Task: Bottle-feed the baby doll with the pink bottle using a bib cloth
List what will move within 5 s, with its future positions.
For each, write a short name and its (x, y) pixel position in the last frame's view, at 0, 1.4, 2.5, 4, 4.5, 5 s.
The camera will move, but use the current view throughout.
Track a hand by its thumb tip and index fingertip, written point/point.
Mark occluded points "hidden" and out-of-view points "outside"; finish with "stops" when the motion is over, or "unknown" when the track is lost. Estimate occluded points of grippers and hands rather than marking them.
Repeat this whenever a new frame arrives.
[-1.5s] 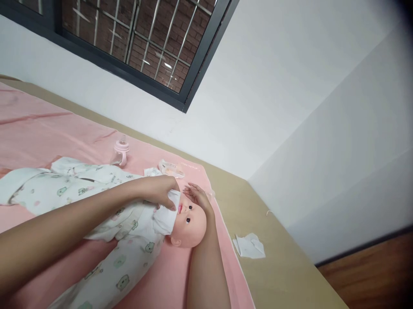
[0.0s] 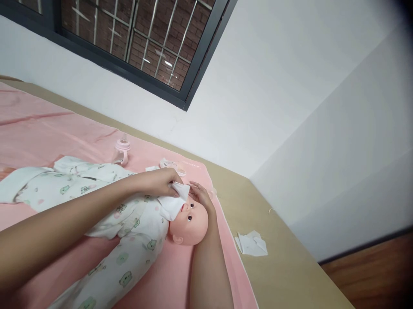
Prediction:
white bib cloth: (175, 200) (175, 203) (170, 210) (174, 199) (176, 207) (177, 202)
left hand: (175, 196)/(170, 194) (175, 197)/(169, 193) (170, 205)/(167, 203) (170, 192)/(169, 193) (172, 200)/(172, 205) (172, 194)/(172, 196)

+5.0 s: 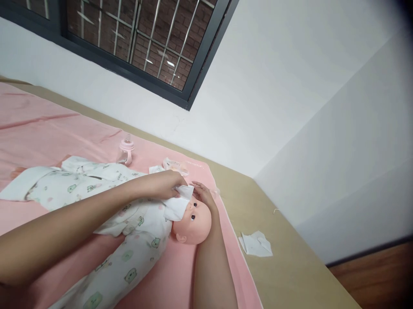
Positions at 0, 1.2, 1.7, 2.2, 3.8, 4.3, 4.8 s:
white bib cloth: (180, 201) (180, 175) (200, 186) (188, 157) (175, 166) stops
pink baby bottle with handles: (127, 151) (127, 151) (127, 151) (127, 151) (125, 148) (127, 148) (130, 136)
clear bottle cap: (217, 191) (217, 191) (217, 191) (217, 191) (213, 191) (215, 187) (218, 182)
left hand: (175, 194)/(175, 196) (172, 168)/(180, 172) (136, 136)/(138, 136) (128, 134)/(129, 136) (123, 153)/(128, 136) (126, 154)/(128, 141) (136, 139)/(133, 126)
right hand: (192, 185)/(193, 180) (191, 167)/(182, 168) (213, 181)/(203, 176) (196, 154)/(193, 150) (209, 193)/(222, 187) unknown

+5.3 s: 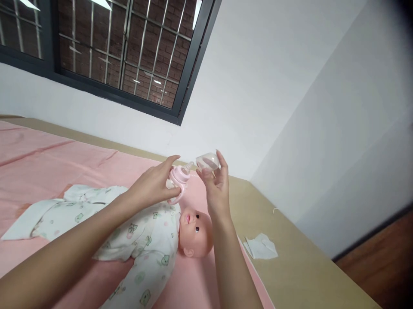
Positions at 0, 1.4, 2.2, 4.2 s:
pink baby bottle with handles: (177, 181) (217, 197) stops
clear bottle cap: (208, 162) (223, 187) stops
left hand: (177, 187)/(179, 158) (203, 258)/(221, 252) (197, 234)/(209, 236) (197, 281)/(212, 284)
right hand: (204, 168)/(217, 151) (217, 192)/(225, 182) (216, 193)/(223, 183) (193, 202)/(193, 191)

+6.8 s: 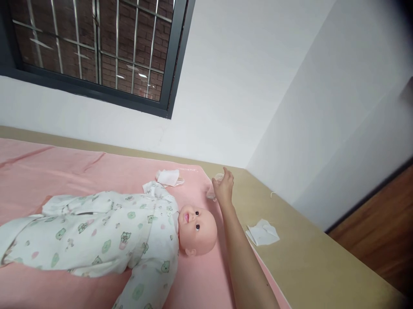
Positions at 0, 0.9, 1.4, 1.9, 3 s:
pink baby bottle with handles: (214, 189) (207, 176) (177, 186) (153, 198) (155, 208)
clear bottle cap: (219, 179) (221, 167) (198, 171) (177, 191) (184, 198)
left hand: (201, 274)/(201, 273) (197, 221)/(204, 234) unknown
right hand: (215, 179)/(222, 168) (215, 171)/(221, 163) (190, 182)/(197, 163) (158, 217)/(172, 179) (164, 226)/(167, 190)

